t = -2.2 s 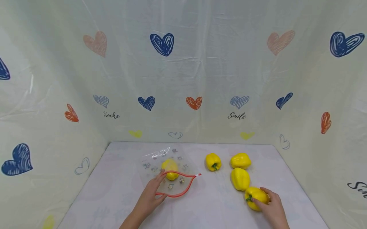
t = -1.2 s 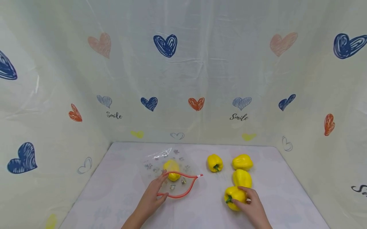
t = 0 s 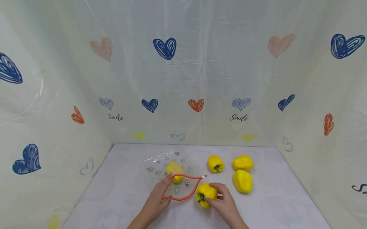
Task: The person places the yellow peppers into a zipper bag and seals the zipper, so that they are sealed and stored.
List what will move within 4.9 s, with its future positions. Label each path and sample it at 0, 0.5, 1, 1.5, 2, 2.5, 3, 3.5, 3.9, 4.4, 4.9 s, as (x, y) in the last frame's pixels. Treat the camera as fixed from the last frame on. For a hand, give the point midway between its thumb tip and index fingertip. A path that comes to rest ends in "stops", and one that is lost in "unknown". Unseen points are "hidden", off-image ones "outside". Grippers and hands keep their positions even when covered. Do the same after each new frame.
yellow bell pepper: (206, 195) (198, 193) (193, 192) (190, 193) (188, 191) (185, 190) (182, 189) (179, 188) (177, 186) (176, 185) (173, 185)
yellow bell pepper: (175, 172) (176, 173) (177, 173) (177, 173) (177, 172) (176, 172) (173, 173) (171, 172) (169, 170) stops
left hand: (171, 189) (173, 191) (173, 191) (173, 189) (175, 191) (175, 193) (175, 193) (173, 194) (171, 195) (168, 196) (164, 194)
right hand: (205, 192) (196, 191) (190, 190) (187, 192) (185, 191) (181, 191) (178, 192) (175, 189) (173, 187) (172, 188) (170, 186)

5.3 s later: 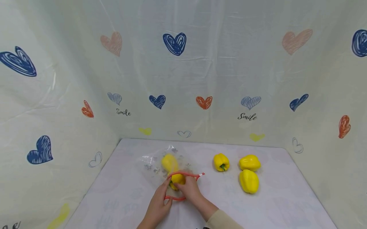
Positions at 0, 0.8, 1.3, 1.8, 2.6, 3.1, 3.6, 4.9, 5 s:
clear zipper bag with red zip: (171, 170) (170, 170) (178, 168) (180, 168) stops
yellow bell pepper: (177, 180) (177, 176) (182, 175) stops
yellow bell pepper: (170, 163) (170, 161) (178, 159) stops
left hand: (169, 190) (170, 189) (172, 185) (170, 182) (172, 184) stops
right hand: (173, 181) (175, 177) (180, 177) (179, 184) (205, 184) (227, 179) (245, 179) (251, 182) (250, 181)

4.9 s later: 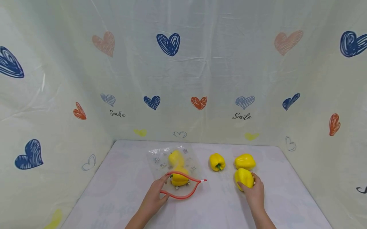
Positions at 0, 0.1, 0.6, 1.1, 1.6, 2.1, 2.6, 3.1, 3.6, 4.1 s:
yellow bell pepper: (244, 179) (243, 179) (232, 182) (222, 185) (215, 190) (203, 196) (194, 199) (188, 198) (185, 195) (184, 193)
right hand: (247, 180) (246, 180) (233, 181) (223, 184) (215, 189) (202, 195) (192, 198) (186, 195) (184, 192) (183, 191)

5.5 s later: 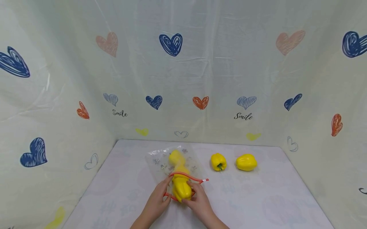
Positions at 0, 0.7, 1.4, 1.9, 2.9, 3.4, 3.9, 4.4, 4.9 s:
yellow bell pepper: (182, 189) (179, 185) (176, 182) (174, 178) stops
left hand: (170, 187) (169, 188) (168, 187) (167, 187) (166, 186) (166, 186) (164, 184) stops
right hand: (182, 193) (179, 189) (175, 185) (173, 182) (177, 187) (180, 190) (196, 182) (212, 173) (218, 166)

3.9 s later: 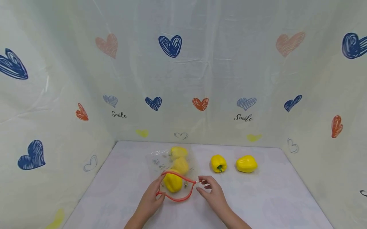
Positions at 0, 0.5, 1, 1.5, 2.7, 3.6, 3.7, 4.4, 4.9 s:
yellow bell pepper: (218, 163) (218, 163) (218, 164) (218, 163) (218, 168) (213, 183) (213, 184) (206, 198) (198, 203)
right hand: (195, 184) (212, 175) (218, 167) (216, 165) (217, 170) (213, 184) (212, 186) (206, 199) (197, 203)

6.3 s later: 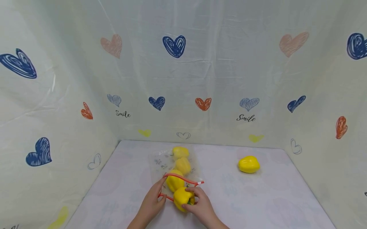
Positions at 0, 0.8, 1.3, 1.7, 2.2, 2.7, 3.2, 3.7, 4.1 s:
yellow bell pepper: (184, 199) (181, 197) (179, 191) (177, 188) (175, 185) (173, 182) stops
right hand: (181, 200) (178, 197) (175, 193) (174, 191) (171, 187) (170, 182) stops

